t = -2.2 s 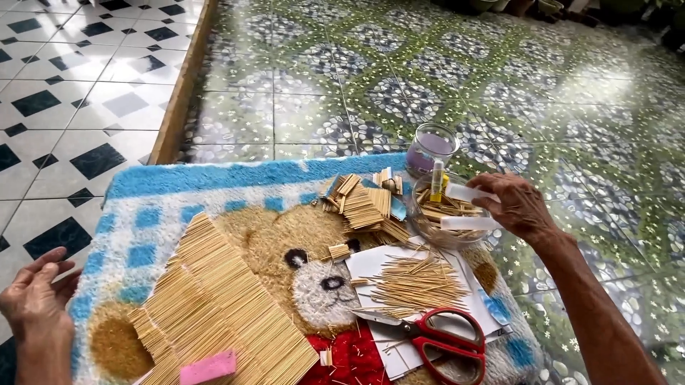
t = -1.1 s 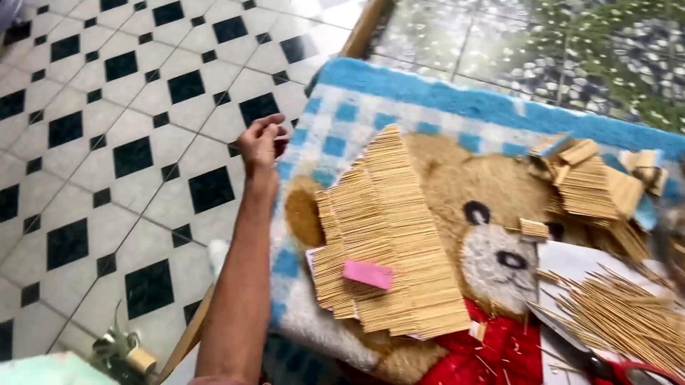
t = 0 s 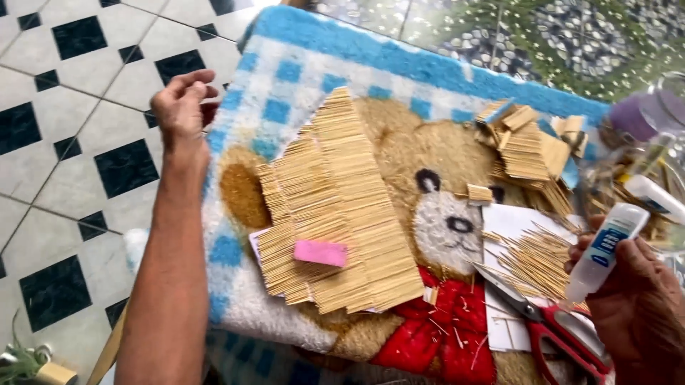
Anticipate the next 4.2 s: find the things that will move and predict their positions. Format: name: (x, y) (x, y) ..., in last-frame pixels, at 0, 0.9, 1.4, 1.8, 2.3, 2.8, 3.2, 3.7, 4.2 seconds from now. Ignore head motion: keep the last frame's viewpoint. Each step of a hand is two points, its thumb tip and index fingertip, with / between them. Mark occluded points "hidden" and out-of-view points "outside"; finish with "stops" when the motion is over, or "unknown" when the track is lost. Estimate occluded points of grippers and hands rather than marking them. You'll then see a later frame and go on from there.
white glue bottle with blue label: (605, 250) outside outside outside outside (443, 371) (330, 384) (635, 336) (665, 337)
red-handled scissors: (538, 318) (538, 318) (569, 321) (596, 382) outside (427, 369) (300, 367) (622, 335) (666, 344)
left hand: (204, 87)/(212, 75) (413, 149)/(413, 150) (620, 361)/(621, 349) outside outside outside/(374, 362) outside/(286, 377) outside/(444, 376) (515, 301)/(517, 306)
right hand: (620, 245)/(600, 221) outside/(628, 361) outside outside outside outside/(437, 354) outside/(302, 374) (631, 345)/(600, 306) (667, 339)/(632, 314)

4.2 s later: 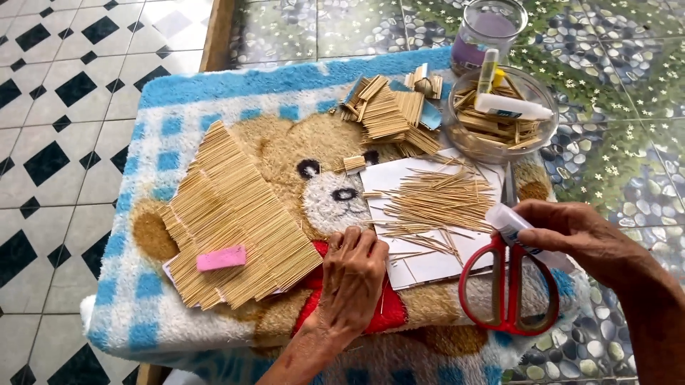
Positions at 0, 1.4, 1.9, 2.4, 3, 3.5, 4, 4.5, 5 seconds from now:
white glue bottle with blue label: (529, 237) (403, 185) (204, 174) (170, 178) (171, 182) (208, 154) (306, 257) (338, 317) (322, 300)
red-handled scissors: (508, 244) (382, 256) stops
large panel of glued toothpicks: (236, 222) (236, 222) (236, 222) (236, 222) (236, 222) (236, 222) (236, 222) (236, 229) (224, 229)
single wooden toothpick: (382, 294) hidden (102, 240) (127, 253) (127, 243) hidden hidden hidden hidden
left hand: (381, 251)/(380, 254) (110, 253)/(112, 256) (93, 244)/(93, 246) (120, 274)/(115, 259) (130, 261)/(120, 241) (111, 290)/(106, 281) (94, 283)/(102, 280) (109, 281)/(114, 281) (124, 312)/(128, 315)
right hand: (523, 239)/(502, 227) (370, 178)/(379, 167) (183, 167)/(190, 161) (148, 171)/(161, 163) (152, 176)/(164, 167) (196, 144)/(199, 133) (281, 247)/(280, 257) (324, 300)/(315, 288) (282, 280)/(292, 263)

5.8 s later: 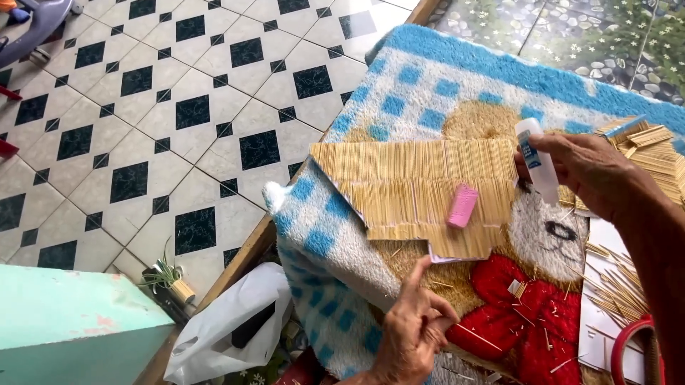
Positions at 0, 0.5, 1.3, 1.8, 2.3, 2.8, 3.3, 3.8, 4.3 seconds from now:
white glue bottle with blue label: (536, 160) (517, 131) (586, 295) (609, 298) (609, 298) (609, 298) (609, 298) (609, 298) (599, 293)
pink rectangular block: (462, 205) (474, 197) (476, 190) stops
single wooden toothpick: (473, 334) (536, 356) (445, 308) (455, 318) (431, 296) (425, 237) (426, 235) (430, 235) (434, 237)
left hand: (447, 311)/(426, 257) (510, 336)/(504, 336) (414, 315)/(421, 311) (437, 327)/(444, 314) (417, 306)/(422, 282) (401, 257)/(414, 239) (399, 261)/(417, 239) stops
right hand: (535, 139)/(527, 156) (517, 107)/(509, 115) (577, 298)/(566, 277) (481, 340)/(471, 328) (455, 299)/(450, 288) (451, 237)/(439, 230) (443, 239)/(435, 235) (518, 249)/(514, 242) (607, 309)/(601, 284)

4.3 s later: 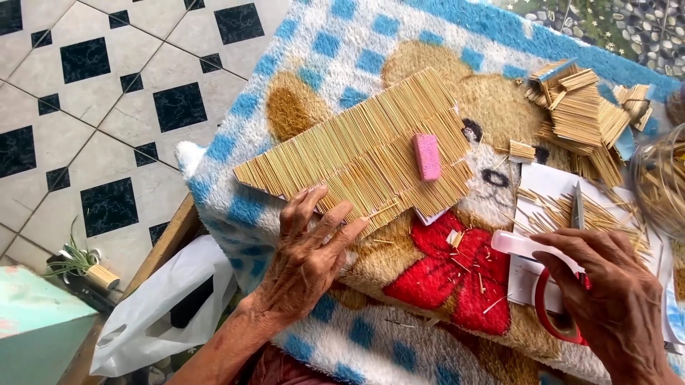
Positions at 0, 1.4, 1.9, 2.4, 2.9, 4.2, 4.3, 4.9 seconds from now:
white glue bottle with blue label: (537, 251) (444, 187) (432, 188) (449, 183) (436, 191) (433, 200) (430, 201) (417, 211)
left hand: (342, 241)/(363, 217) (337, 238)/(352, 215) (334, 236)/(352, 216) (333, 235)/(352, 215) (335, 235)/(351, 216) (339, 228)/(355, 215) stops
right hand: (544, 266)/(540, 243) (441, 197)/(462, 184) (436, 193)/(457, 183) (445, 192)/(471, 175) (435, 198)/(458, 187) (432, 209)/(454, 197) (432, 210)/(452, 198) (420, 219)/(435, 203)

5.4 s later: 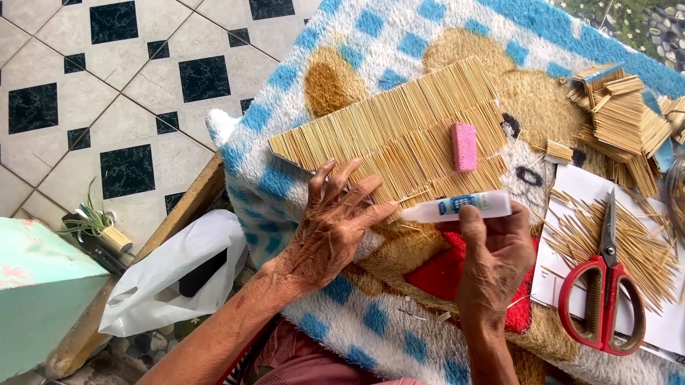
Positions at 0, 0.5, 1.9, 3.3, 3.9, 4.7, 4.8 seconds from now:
white glue bottle with blue label: (457, 207) (470, 198) (499, 194) (515, 202) stops
left hand: (372, 215)/(393, 202) (374, 217)/(392, 203) (368, 221)/(392, 206) (382, 235)/(411, 209) stops
right hand: (464, 213)/(484, 204) (478, 206)/(498, 195) (502, 200)/(524, 189) (511, 211)/(540, 200) (508, 211)/(538, 199) (511, 209)/(537, 192) (513, 209)/(538, 192)

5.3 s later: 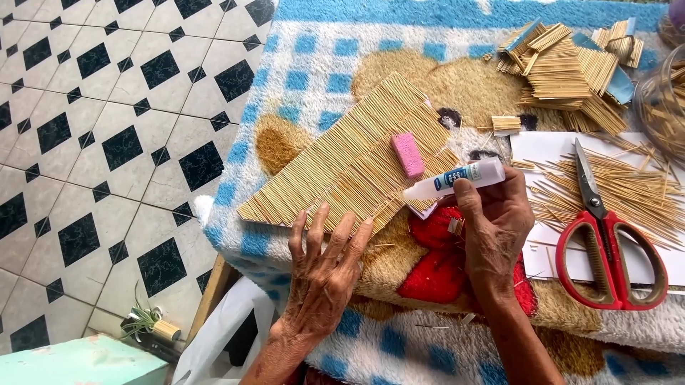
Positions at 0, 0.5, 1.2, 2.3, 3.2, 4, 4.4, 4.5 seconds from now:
left hand: (358, 254)/(369, 220) (360, 250)/(369, 220) (374, 228)/(372, 221) (375, 212)/(375, 214) (383, 211)/(380, 216) (381, 234)/(387, 212) stops
right hand: (457, 189)/(474, 173) (455, 189)/(474, 174) (475, 183)/(476, 164) (483, 178)/(479, 166) (483, 177)/(479, 165) (472, 184)/(474, 171) (454, 191)/(468, 173) (450, 192)/(466, 174)

